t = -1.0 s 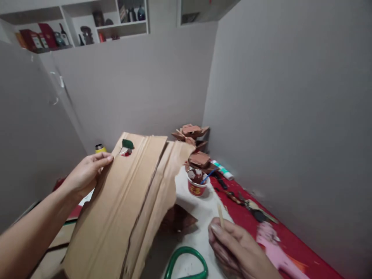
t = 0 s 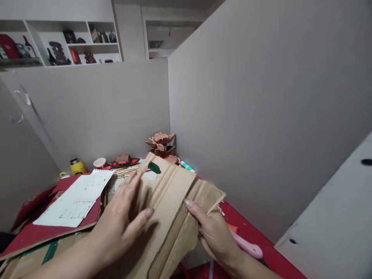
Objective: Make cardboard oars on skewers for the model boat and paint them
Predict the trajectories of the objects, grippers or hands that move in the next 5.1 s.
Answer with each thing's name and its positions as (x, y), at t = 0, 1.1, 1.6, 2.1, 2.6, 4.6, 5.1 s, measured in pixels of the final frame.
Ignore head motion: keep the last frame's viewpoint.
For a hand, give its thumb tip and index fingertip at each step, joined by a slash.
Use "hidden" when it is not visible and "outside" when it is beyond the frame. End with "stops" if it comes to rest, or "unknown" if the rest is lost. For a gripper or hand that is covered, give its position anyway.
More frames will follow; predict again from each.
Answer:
large cardboard sheet with green backing and handle hole: (160, 213) (163, 219) hidden (63, 172) (88, 158) (67, 148) (59, 145)
long torn cardboard strip: hidden hidden hidden (123, 179) (129, 127) (139, 184) (166, 188)
wooden skewer: (215, 205) outside hidden (126, 224) hidden (114, 222) hidden
left hand: (144, 208)/(142, 171) (173, 237)/(187, 177) unknown
right hand: (186, 198)/(180, 185) (181, 257)/(169, 217) unknown

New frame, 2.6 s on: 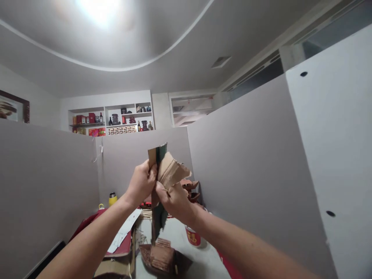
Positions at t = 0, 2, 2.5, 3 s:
large cardboard sheet with green backing and handle hole: (157, 182) (137, 178) (133, 176) (121, 180)
long torn cardboard strip: (173, 172) (175, 203) (190, 211) (206, 219)
left hand: (156, 165)/(160, 170) (144, 188)/(148, 196) (150, 195)/(152, 206) (151, 196)/(158, 199)
right hand: (156, 182)/(147, 182) (155, 218)/(148, 207) unknown

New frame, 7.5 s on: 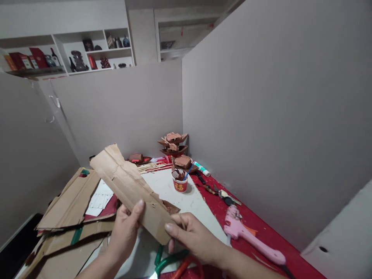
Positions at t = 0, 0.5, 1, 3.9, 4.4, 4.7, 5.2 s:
long torn cardboard strip: (134, 194) (88, 169) (102, 167) (161, 156) (121, 175) (118, 180) (108, 178)
wooden skewer: hidden (201, 206) (209, 215) stops
scissors with green and orange handles: (162, 270) (162, 270) (156, 272) hidden outside outside (27, 262)
left hand: (144, 201)/(147, 199) (113, 180)/(111, 178) (121, 180)/(120, 184) (118, 226)/(123, 177) (73, 245)/(84, 201) (72, 243)/(82, 205) (70, 237)/(76, 204)
right hand: (164, 225)/(166, 241) (201, 205)/(195, 203) (187, 269)/(179, 264) unknown

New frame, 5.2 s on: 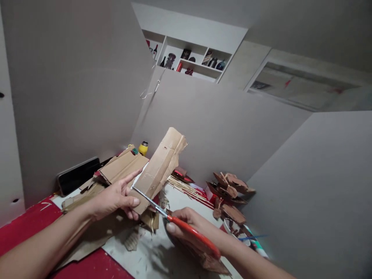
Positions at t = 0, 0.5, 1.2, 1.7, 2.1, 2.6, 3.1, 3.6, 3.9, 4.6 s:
long torn cardboard strip: (160, 167) (142, 169) stops
small cardboard oar blade piece: (139, 204) (122, 185) (129, 181) (149, 203) (212, 259) (215, 278) outside (196, 270) (202, 268) (206, 271)
scissors with green and orange handles: (164, 215) (158, 201) (148, 199) (195, 263) outside outside outside outside outside outside
left hand: (143, 202)/(140, 172) (132, 181)/(125, 168) (136, 177)/(129, 178) (156, 197)/(153, 198) (221, 255)/(215, 262) (219, 278)/outside outside outside outside outside
right hand: (166, 232)/(185, 235) (151, 210)/(168, 217) (152, 191)/(146, 223) outside outside outside outside outside outside outside

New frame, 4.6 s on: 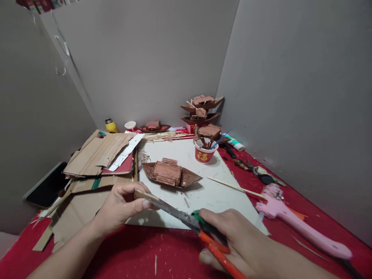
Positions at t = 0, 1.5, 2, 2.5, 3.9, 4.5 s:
scissors with green and orange handles: (195, 226) (191, 226) (191, 221) (191, 222) (191, 218) (192, 224)
left hand: (152, 203)/(154, 205) (157, 214)/(159, 215) (157, 212)/(155, 216) (158, 207)/(159, 209) (156, 207)/(160, 218) (151, 211)/(144, 230)
right hand: (196, 254)/(213, 244) (193, 248)/(203, 243) (193, 244)/(207, 235) (190, 244)/(207, 239) (193, 242)/(207, 233) (192, 247)/(209, 240)

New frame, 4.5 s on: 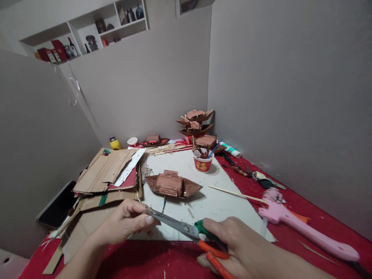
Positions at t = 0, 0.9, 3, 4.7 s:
small cardboard oar blade piece: (146, 212) (147, 214) (156, 209) (94, 244)
scissors with green and orange handles: (196, 234) (195, 233) hidden (167, 228)
left hand: (155, 219)/(151, 239) (158, 224)/(139, 230) (159, 205)/(161, 217) (91, 247)/(100, 253)

